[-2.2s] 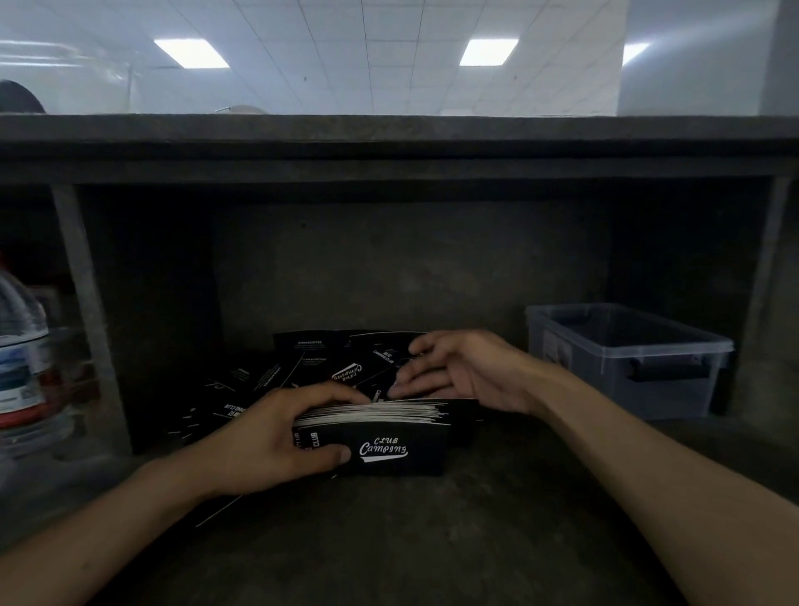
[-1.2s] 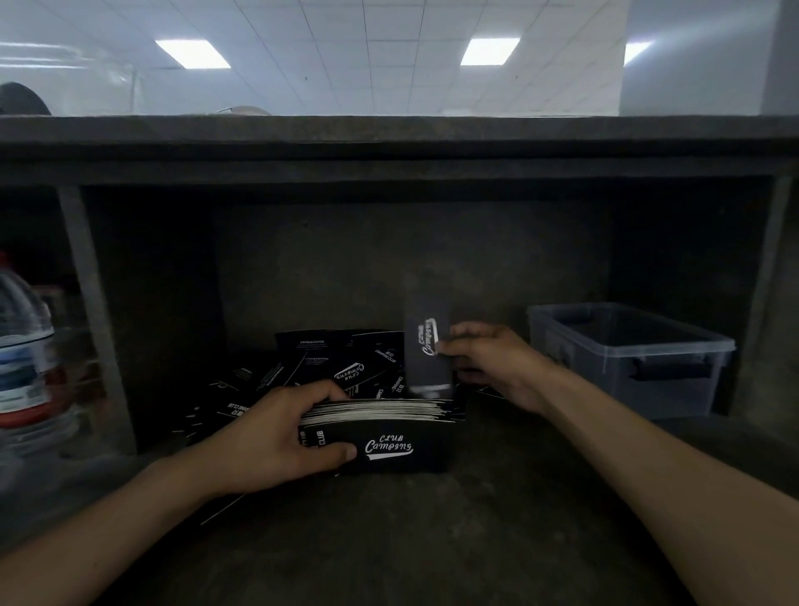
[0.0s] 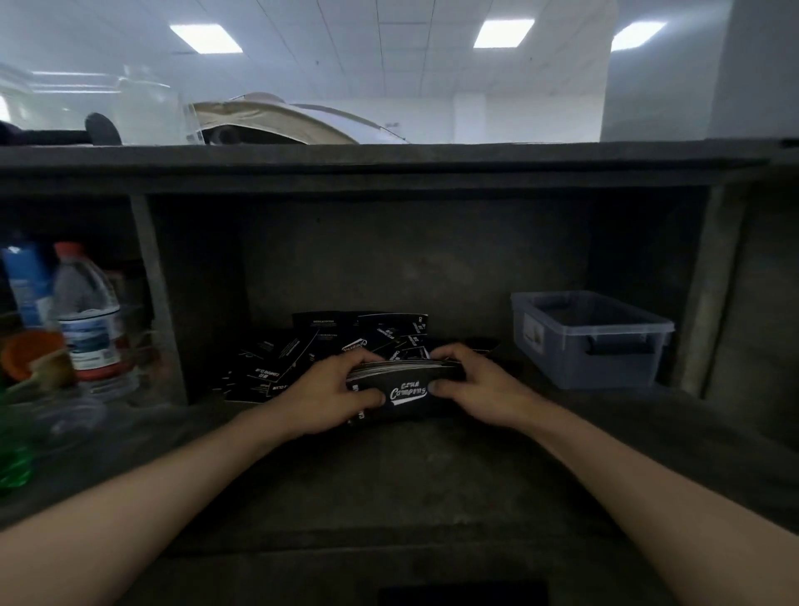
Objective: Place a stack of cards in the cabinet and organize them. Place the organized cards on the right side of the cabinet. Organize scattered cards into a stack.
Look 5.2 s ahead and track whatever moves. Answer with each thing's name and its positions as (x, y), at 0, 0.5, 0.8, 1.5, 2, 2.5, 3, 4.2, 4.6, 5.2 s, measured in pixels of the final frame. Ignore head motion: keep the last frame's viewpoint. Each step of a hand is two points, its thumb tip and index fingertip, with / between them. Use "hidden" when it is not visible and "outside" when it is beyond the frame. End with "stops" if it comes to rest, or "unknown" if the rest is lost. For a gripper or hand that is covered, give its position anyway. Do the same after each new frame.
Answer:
thick stack of black cards: (402, 389) (400, 395) (407, 397) (615, 406) (632, 404) stops
pile of loose black cards: (337, 344) (337, 344) (337, 344) (337, 344) (353, 359) (360, 351) (356, 362) (332, 373) stops
black card with white logo: hidden hidden hidden hidden hidden hidden (428, 366) (358, 382) (419, 329) (380, 343)
left hand: (381, 397)/(388, 363) (386, 408)/(387, 359) (380, 407)/(390, 368) (580, 386)/(572, 380) (333, 385)/(302, 342) (370, 357)/(353, 342) (344, 353)/(344, 345) (306, 352)/(321, 332) (318, 358)/(333, 339) (318, 372)/(336, 344)
right hand: (428, 382)/(425, 357) (426, 398)/(429, 358) (438, 400)/(428, 364) (633, 385)/(629, 365) (405, 370)/(409, 338) (392, 374)/(398, 358) (404, 361)/(417, 343) (390, 401)/(383, 368) (408, 307)/(407, 286) (413, 366)/(396, 350)

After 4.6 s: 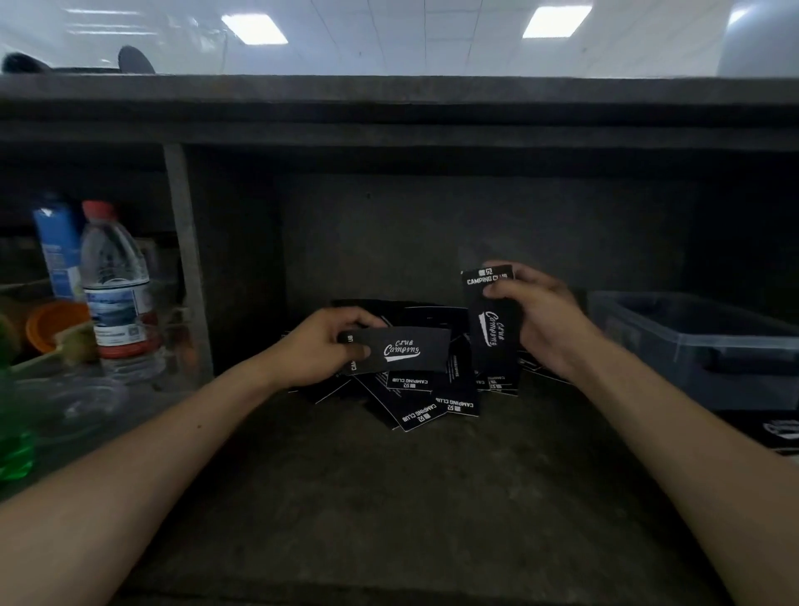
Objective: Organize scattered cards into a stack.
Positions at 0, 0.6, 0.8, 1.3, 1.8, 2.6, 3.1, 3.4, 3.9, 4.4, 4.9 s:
thin stack of black cards: (396, 350) (383, 354) (415, 357) (384, 339) (398, 343) (370, 323) (391, 338) (395, 345) (381, 320) (386, 338) (404, 341)
black card with white logo: (491, 325) (439, 340) (428, 357) hidden hidden hidden hidden hidden hidden hidden hidden
black card with white logo: hidden hidden (462, 396) (465, 381) (427, 355) hidden hidden hidden hidden hidden hidden
black card with white logo: hidden hidden hidden hidden hidden (431, 359) (432, 379) (440, 346) hidden hidden hidden
black card with white logo: hidden hidden hidden hidden hidden hidden hidden (407, 384) (407, 384) (438, 386) (429, 360)
left hand: (366, 351)/(384, 331) (365, 368)/(388, 337) (388, 372)/(397, 340) (350, 353)/(373, 332) (371, 347)/(399, 320) (332, 321)/(353, 298) (353, 339)/(372, 317) (375, 344)/(392, 324) (352, 322)/(371, 296) (354, 337)/(379, 317) (386, 355)/(400, 326)
right hand: (479, 297)/(478, 272) (478, 370)/(457, 348) (457, 369)/(451, 345) (458, 384)/(477, 367) (438, 333)/(439, 326) (457, 372)/(429, 346) (454, 377)/(445, 364) (451, 349)/(467, 341) (447, 364)/(434, 326) (463, 396)/(438, 369) (441, 355)/(436, 340)

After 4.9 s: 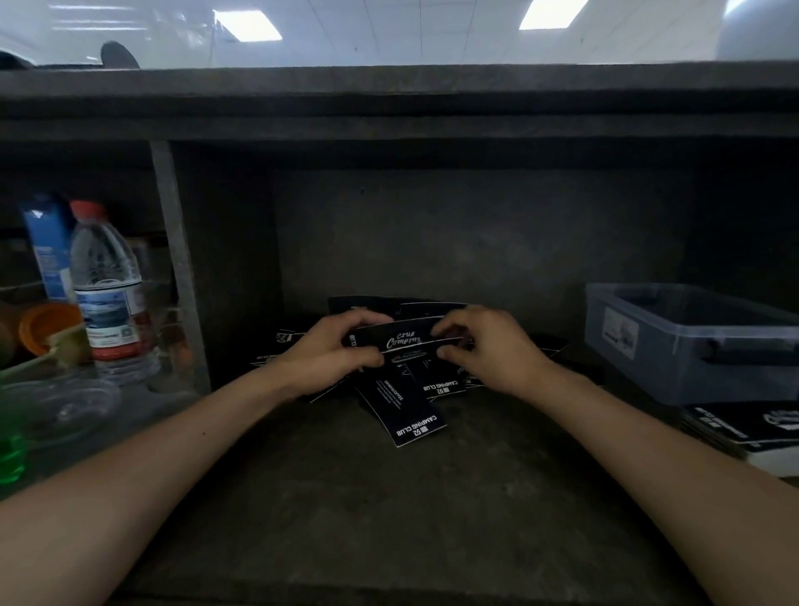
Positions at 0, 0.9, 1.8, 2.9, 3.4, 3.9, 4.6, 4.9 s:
thin stack of black cards: (399, 337) (394, 344) (403, 348) (395, 345) (395, 345) (370, 330) (394, 369) (394, 369)
black card with white logo: (399, 409) (399, 409) (399, 409) (430, 349) hidden hidden hidden hidden
black card with white logo: hidden hidden hidden hidden hidden (430, 358) (441, 335) (458, 331)
left hand: (381, 352)/(395, 323) (364, 337)/(386, 318) (379, 349)/(390, 321) (372, 359)/(391, 320) (368, 341)/(384, 317) (347, 336)/(364, 319) (362, 375)/(375, 344) (363, 373)/(367, 343)
right hand: (437, 351)/(432, 336) (432, 340)/(440, 346) (447, 340)/(453, 332) (442, 338)/(446, 336) (434, 343)/(432, 302) (428, 361)/(444, 352) (474, 321)/(466, 319) (464, 348)/(457, 316)

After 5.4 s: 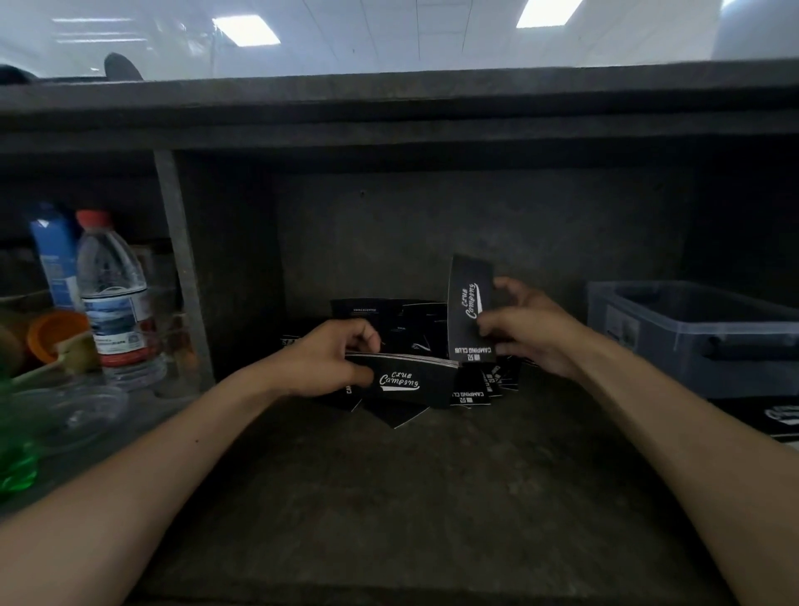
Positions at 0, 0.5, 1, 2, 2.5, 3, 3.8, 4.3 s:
thin stack of black cards: (399, 380) (406, 397) (402, 392) (402, 398) (383, 363) (383, 394) stops
black card with white logo: (471, 307) (455, 314) (424, 362) hidden hidden hidden hidden hidden
black card with white logo: hidden hidden hidden (471, 335) (448, 364) hidden hidden hidden
black card with white logo: hidden hidden hidden hidden hidden (458, 383) (461, 321) (423, 345)
left hand: (370, 380)/(377, 357) (376, 400)/(375, 373) (365, 396)/(369, 361) (372, 394)/(387, 389) (355, 371)/(360, 351) (355, 392)/(373, 381) (364, 394)/(373, 381) (358, 387)/(374, 353)
right hand: (479, 330)/(477, 285) (463, 301)/(464, 263) (440, 321)/(433, 344) (474, 321)/(468, 283) (461, 380)/(450, 356) (461, 386)/(452, 360) (468, 314)/(471, 270) (483, 330)/(455, 326)

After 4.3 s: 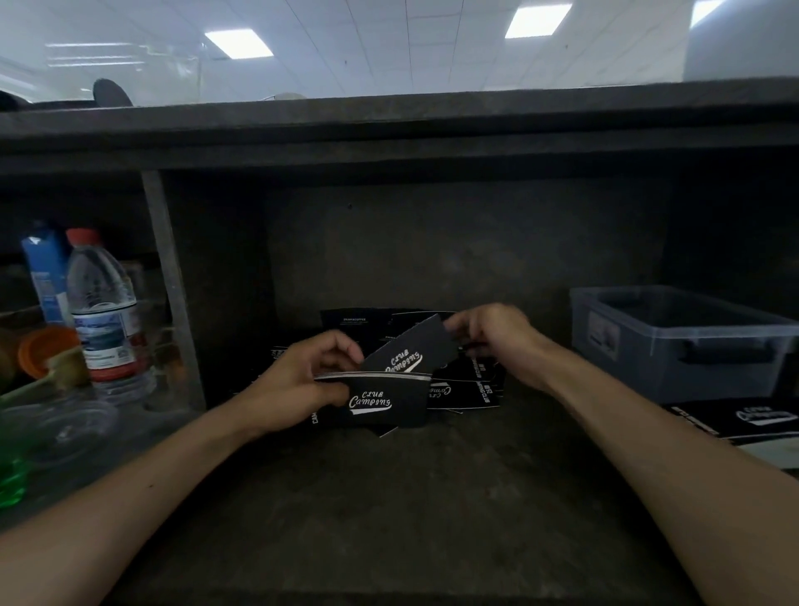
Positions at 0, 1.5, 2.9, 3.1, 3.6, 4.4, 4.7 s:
black card with white logo: hidden hidden (464, 362) (467, 336) (415, 351) hidden hidden
black card with white logo: hidden hidden hidden hidden hidden (472, 339) (467, 322)
left hand: (344, 396)/(359, 363) (356, 401)/(361, 389) (364, 408)/(370, 376) (366, 412)/(377, 366) (367, 415)/(368, 338) (371, 413)/(374, 372) (372, 413)/(367, 381)
right hand: (466, 337)/(439, 335) (451, 405)/(437, 373) (456, 362)/(459, 333) (469, 329)/(483, 292) (434, 351)/(430, 341) (468, 342)/(478, 334) (466, 337)/(503, 265)

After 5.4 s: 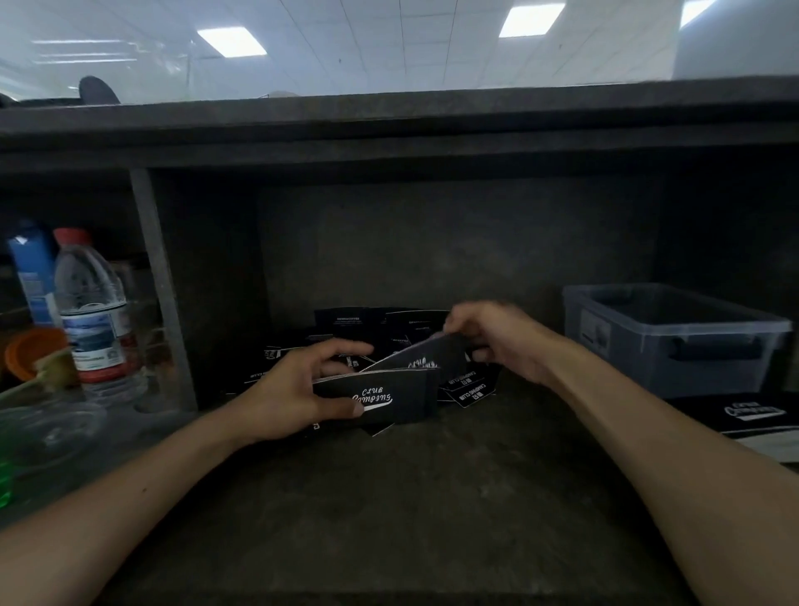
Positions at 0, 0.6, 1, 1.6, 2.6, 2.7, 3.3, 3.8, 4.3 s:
black card with white logo: hidden (462, 347) (455, 314) (411, 363) hidden hidden hidden hidden hidden
black card with white logo: hidden hidden hidden hidden (468, 380) (468, 372) (431, 343) (401, 357) hidden
black card with white logo: hidden hidden hidden hidden hidden hidden hidden (469, 378) (469, 344)
left hand: (360, 412)/(371, 348) (363, 412)/(376, 369) (363, 407)/(368, 386) (360, 408)/(360, 355) (363, 407)/(360, 383) (363, 407)/(360, 384) (360, 404)/(348, 373) (363, 404)/(370, 366) (364, 406)/(365, 385)
right hand: (445, 331)/(440, 330) (461, 342)/(462, 328) (452, 335)/(483, 273) (458, 346)/(441, 351) (450, 375)/(457, 341) (457, 367)/(460, 342) (438, 354)/(439, 310) (439, 306)/(439, 350) (462, 346)/(465, 314)

